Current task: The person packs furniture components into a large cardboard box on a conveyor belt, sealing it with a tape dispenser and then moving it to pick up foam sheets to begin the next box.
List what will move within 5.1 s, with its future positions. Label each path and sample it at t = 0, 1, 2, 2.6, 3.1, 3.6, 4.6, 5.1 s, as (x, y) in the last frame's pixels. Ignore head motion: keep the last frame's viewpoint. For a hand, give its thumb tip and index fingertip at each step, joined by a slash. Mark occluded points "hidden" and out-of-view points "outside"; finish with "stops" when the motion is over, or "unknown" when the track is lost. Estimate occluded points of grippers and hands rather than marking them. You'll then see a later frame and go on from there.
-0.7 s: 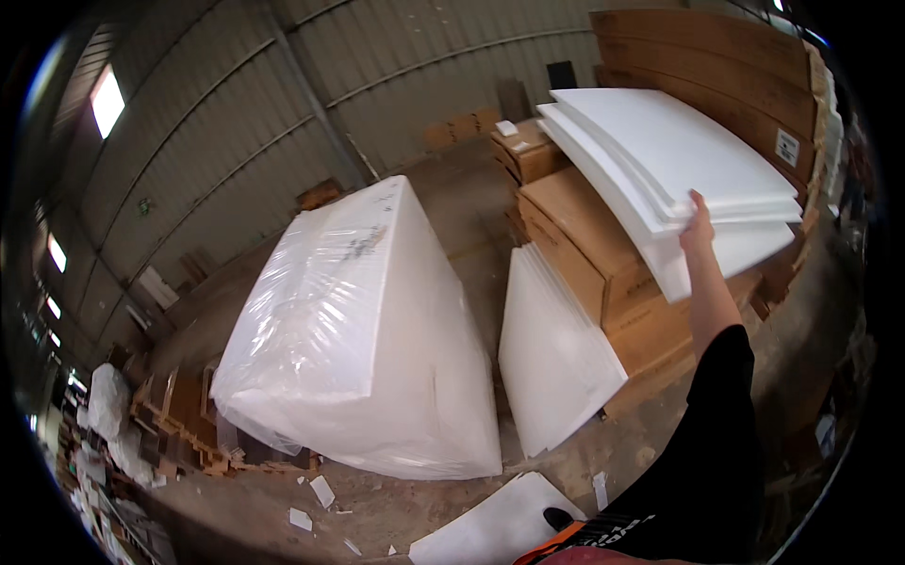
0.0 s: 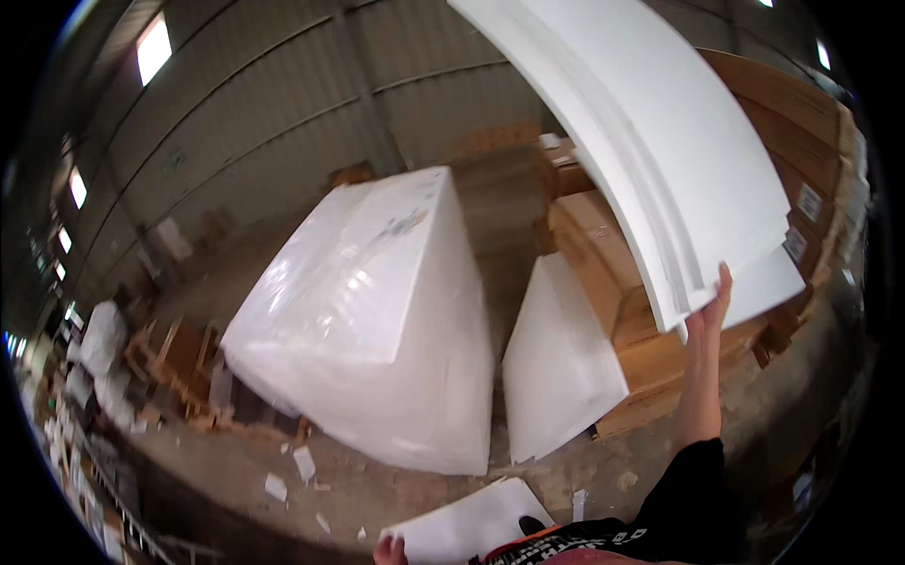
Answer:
stack of white foam sheets: (658, 148) (147, 532) hidden hidden hidden hidden hidden hidden
left hand: (401, 540)/(394, 530) outside unknown
right hand: (723, 265)/(704, 253) (246, 509)/(238, 505) unknown

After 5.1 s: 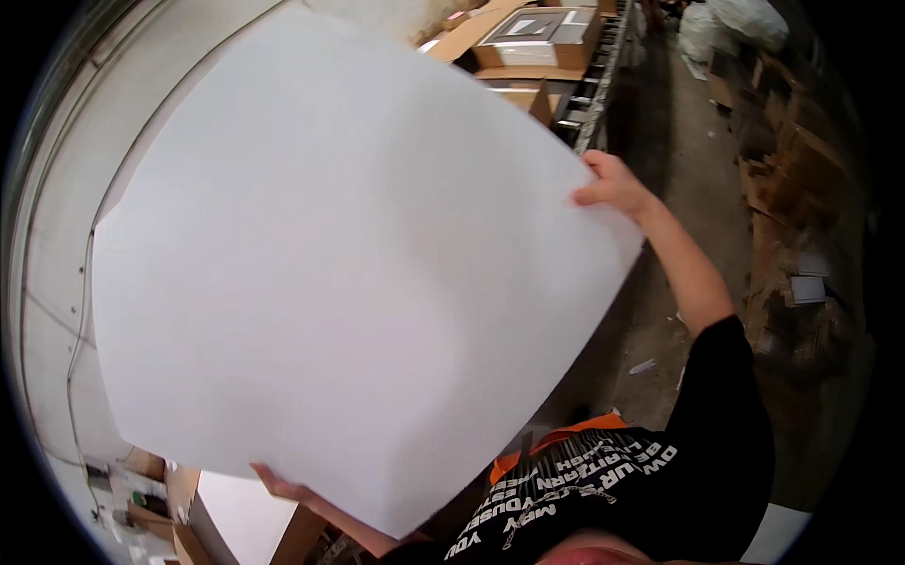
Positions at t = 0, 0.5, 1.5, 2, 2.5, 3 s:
stack of white foam sheets: (353, 268) (646, 74) (526, 8) (526, 18) (526, 18) hidden
white foam sheet: hidden (349, 201) (411, 225) stops
left hand: (252, 465)/(254, 436) (384, 216)/(388, 213) (490, 138)/(497, 147) (581, 268)/(580, 276) (613, 417)/(610, 424) (623, 498)/(623, 506)
right hand: (575, 202)/(573, 176) (761, 149)/(757, 150) (585, 16)/(599, 17) (479, 163)/(460, 159) (481, 358)/(462, 362) (365, 427)/(340, 423)

